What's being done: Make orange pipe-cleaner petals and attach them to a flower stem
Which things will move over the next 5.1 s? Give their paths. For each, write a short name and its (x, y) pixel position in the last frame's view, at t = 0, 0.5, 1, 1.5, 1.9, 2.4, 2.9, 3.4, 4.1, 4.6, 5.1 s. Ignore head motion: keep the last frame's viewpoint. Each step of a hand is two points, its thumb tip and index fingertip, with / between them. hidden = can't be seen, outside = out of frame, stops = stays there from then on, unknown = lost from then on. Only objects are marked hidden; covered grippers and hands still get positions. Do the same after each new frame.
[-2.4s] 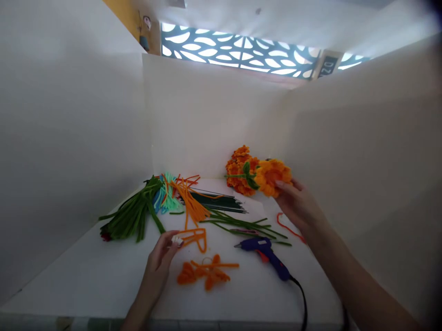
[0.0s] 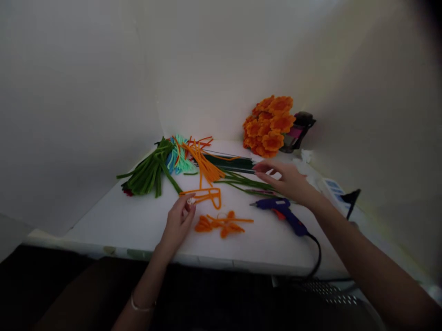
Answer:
folded orange pipe cleaner: (238, 220) (228, 220) (225, 210) (229, 211) (227, 212) (229, 212) (229, 214) (231, 217) stops
left hand: (196, 207)/(197, 196) (204, 228)/(208, 217) (218, 201)/(225, 201) (222, 213)/(220, 232) (224, 218)/(218, 239) (220, 217)/(236, 239) (222, 222)/(215, 245) (222, 224)/(213, 248) (225, 223)/(226, 251) (223, 233)/(219, 228) (223, 235)/(217, 239)
right hand: (256, 176)/(252, 175) (238, 224)/(235, 223) (232, 216)/(236, 219) (229, 210)/(231, 218) (224, 217)/(228, 229) (227, 211)/(226, 215) (227, 213)/(224, 213) (229, 217)/(227, 215) (233, 212)/(235, 211) (232, 213)/(236, 215) (232, 214)/(238, 217)

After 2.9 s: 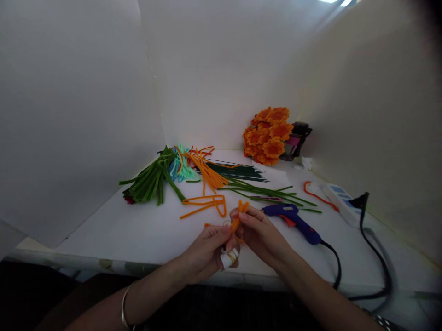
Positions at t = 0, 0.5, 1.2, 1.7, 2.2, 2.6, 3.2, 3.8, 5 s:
folded orange pipe cleaner: (238, 217) (240, 220) (240, 222) (238, 222) (239, 223) (239, 223) (236, 220) (227, 225) (236, 231)
left hand: (232, 223)/(225, 250) (232, 225)/(222, 254) (235, 224)/(238, 257) (233, 237)/(227, 233) (232, 239)/(226, 245) (231, 240)/(225, 248) (227, 234)/(218, 245) (227, 226)/(228, 233) (227, 232)/(232, 242)
right hand: (236, 214)/(233, 215) (239, 218)/(236, 216) (243, 213)/(245, 212) (242, 215)/(245, 217) (242, 216)/(248, 220) (242, 215)/(248, 219) (242, 229)/(237, 226) (233, 238)/(230, 235) (230, 234)/(231, 235)

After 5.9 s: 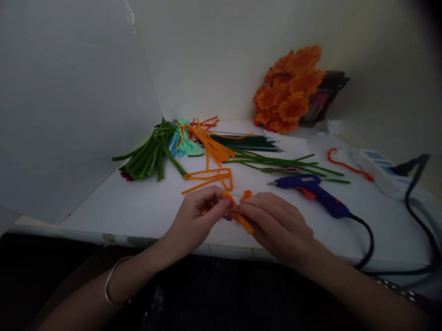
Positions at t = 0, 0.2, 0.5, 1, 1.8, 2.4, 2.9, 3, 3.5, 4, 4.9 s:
folded orange pipe cleaner: (237, 213) (235, 200) (239, 205) (240, 215) (239, 222) (239, 210) (242, 202) (240, 199) (239, 205) (241, 205) (236, 210)
left hand: (233, 199)/(234, 209) (233, 202)/(235, 210) (233, 207)/(236, 214) (241, 211)/(245, 223) (241, 213)/(234, 227) (238, 206)/(233, 218) (242, 217)/(242, 204) (237, 211)/(240, 199) (239, 205)/(236, 205) (242, 211)/(239, 211) (232, 210)/(224, 220)
right hand: (242, 217)/(234, 212) (241, 200)/(239, 208) (243, 204)/(249, 220) (248, 217)/(245, 228) (241, 206)/(243, 209) (238, 194)/(238, 192) (245, 187)/(247, 188) (245, 187)/(248, 187) (245, 205)/(246, 206) (243, 211)/(248, 204) (242, 210)/(242, 214)

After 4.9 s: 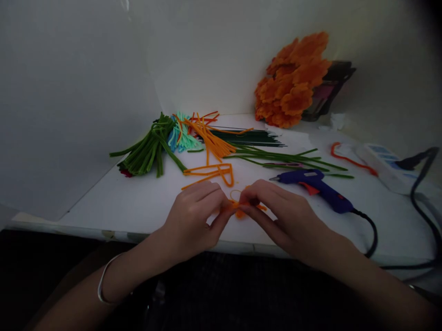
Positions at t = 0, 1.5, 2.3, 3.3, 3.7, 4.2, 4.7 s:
folded orange pipe cleaner: (238, 206) (234, 203) (235, 201) (232, 195) (235, 187) hidden hidden
left hand: (233, 206)/(225, 216) (225, 205)/(223, 210) (233, 204)/(223, 212) (232, 193)/(224, 204) (223, 181)/(223, 192) (211, 183)/(215, 186) (218, 193)/(222, 190)
right hand: (243, 205)/(243, 209) (239, 199)/(247, 213) (236, 206)/(250, 216) (241, 193)/(247, 210) (249, 189)/(244, 193) (249, 189)/(240, 184) (241, 197)/(228, 194)

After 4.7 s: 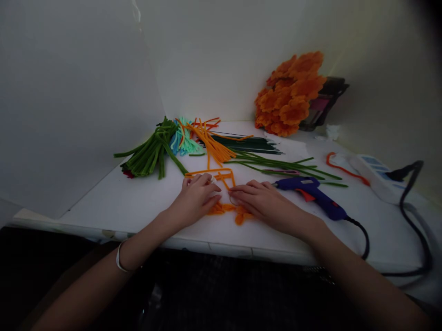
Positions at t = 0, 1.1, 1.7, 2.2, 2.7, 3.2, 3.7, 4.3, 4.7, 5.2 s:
folded orange pipe cleaner: (227, 178) (232, 195) (235, 205) (241, 197) (243, 191) (236, 196) (243, 212) (236, 200) (235, 196) (239, 208)
left hand: (218, 197)/(222, 193) (238, 202)/(236, 218) (242, 208)/(237, 225) (236, 197)/(233, 212) (233, 197)/(230, 199) (230, 196)/(229, 196) (233, 203)/(240, 212) (225, 194)/(227, 195) (230, 196)/(232, 205) (235, 198)/(236, 210)
right hand: (240, 202)/(228, 198) (239, 198)/(237, 198) (236, 204)/(239, 204) (245, 199)/(245, 194) (244, 191)/(247, 186) (246, 200)/(236, 197) (246, 216)/(242, 221) (237, 203)/(235, 205) (240, 204)/(235, 199) (238, 203)/(237, 201)

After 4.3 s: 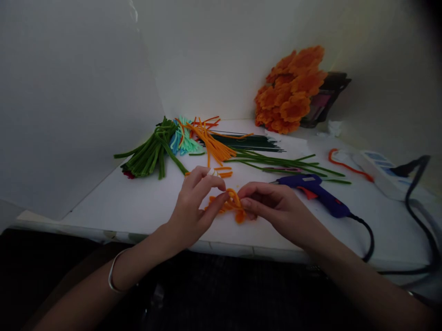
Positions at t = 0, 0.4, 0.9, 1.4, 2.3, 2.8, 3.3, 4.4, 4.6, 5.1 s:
folded orange pipe cleaner: (234, 199) (233, 195) (237, 207) (238, 202) (241, 199) (241, 201) (235, 195) (234, 199) (238, 202) (239, 208)
left hand: (225, 193)/(227, 194) (230, 195)/(232, 204) (235, 197)/(236, 209) (238, 203)/(236, 202) (227, 200)/(233, 203) (239, 201)/(238, 204) (234, 198)/(233, 201) (227, 190)/(224, 204) (242, 212)/(232, 199) (235, 215)/(231, 208)
right hand: (237, 202)/(235, 204) (240, 203)/(235, 198) (238, 203)/(238, 200) (242, 192)/(244, 196) (242, 190)/(243, 193) (240, 199)/(241, 187) (242, 199)/(228, 192) (244, 209)/(237, 200) (244, 207)/(237, 199) (244, 212)/(237, 206)

